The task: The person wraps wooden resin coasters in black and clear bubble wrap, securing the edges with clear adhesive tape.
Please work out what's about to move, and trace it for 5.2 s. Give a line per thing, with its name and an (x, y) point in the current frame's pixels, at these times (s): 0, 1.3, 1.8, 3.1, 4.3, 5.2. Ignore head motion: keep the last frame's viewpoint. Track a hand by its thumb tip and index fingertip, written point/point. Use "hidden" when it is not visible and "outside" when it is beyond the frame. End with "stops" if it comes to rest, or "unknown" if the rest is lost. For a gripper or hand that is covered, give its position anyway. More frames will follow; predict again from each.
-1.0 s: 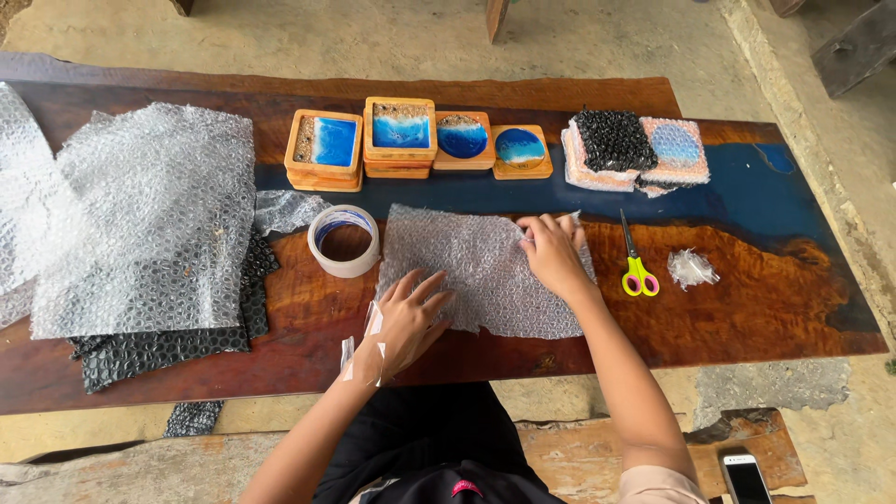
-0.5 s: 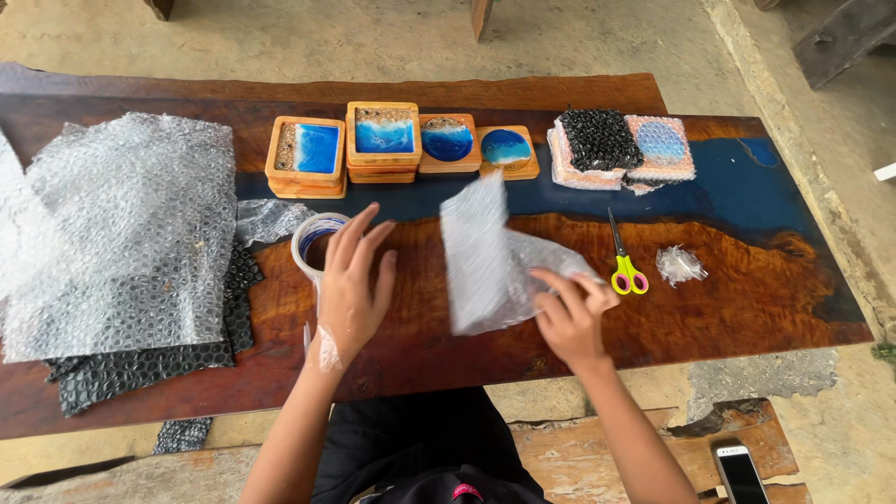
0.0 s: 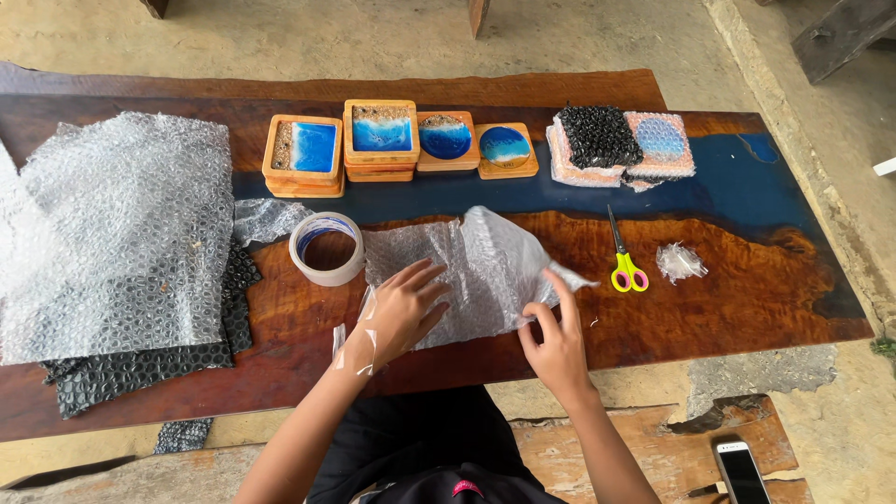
wooden coaster with round blue resin inlay: (505, 150) (510, 153) (529, 216) (491, 262) (491, 256) (484, 260)
left hand: (446, 305)/(448, 290) (467, 280)/(467, 257) (465, 283)/(462, 259) (457, 287)/(454, 250) (480, 304)/(474, 250) (470, 306)/(466, 251)
right hand: (523, 316)/(525, 314) (487, 180)/(539, 154) (517, 193)/(558, 179) (459, 235)/(498, 226) (573, 277)/(585, 280) (537, 263)/(546, 262)

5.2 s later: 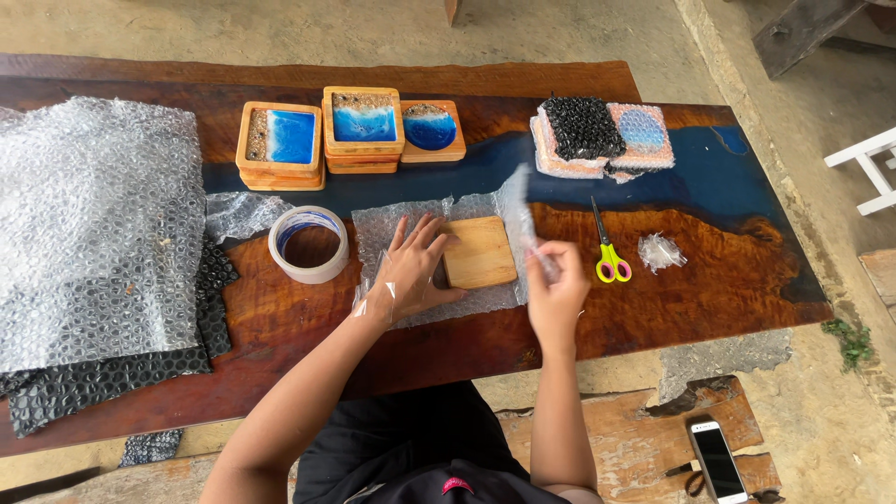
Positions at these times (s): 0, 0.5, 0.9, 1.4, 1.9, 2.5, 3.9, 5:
small clear bubble wrap sheet: (455, 253) (444, 257) (443, 258) (432, 260) (465, 251) (450, 222) (453, 230) (451, 220)
wooden coaster with round blue resin inlay: (477, 252) (479, 253) (478, 253) (475, 255) (482, 255) (468, 244) (452, 233) (451, 220)
left hand: (461, 299)/(456, 244) (463, 299)/(468, 230) (456, 307)/(453, 236) (381, 310)/(378, 285) (438, 271)/(447, 231) (465, 231)/(473, 207) (483, 273)/(481, 261) (470, 233)/(469, 205)
right hand: (529, 254)/(538, 254) (461, 286)/(467, 287) (467, 295)/(454, 285) (476, 295)/(453, 286) (478, 298)/(456, 289) (455, 272)/(446, 272) (476, 228)/(494, 205) (470, 206)/(495, 185)

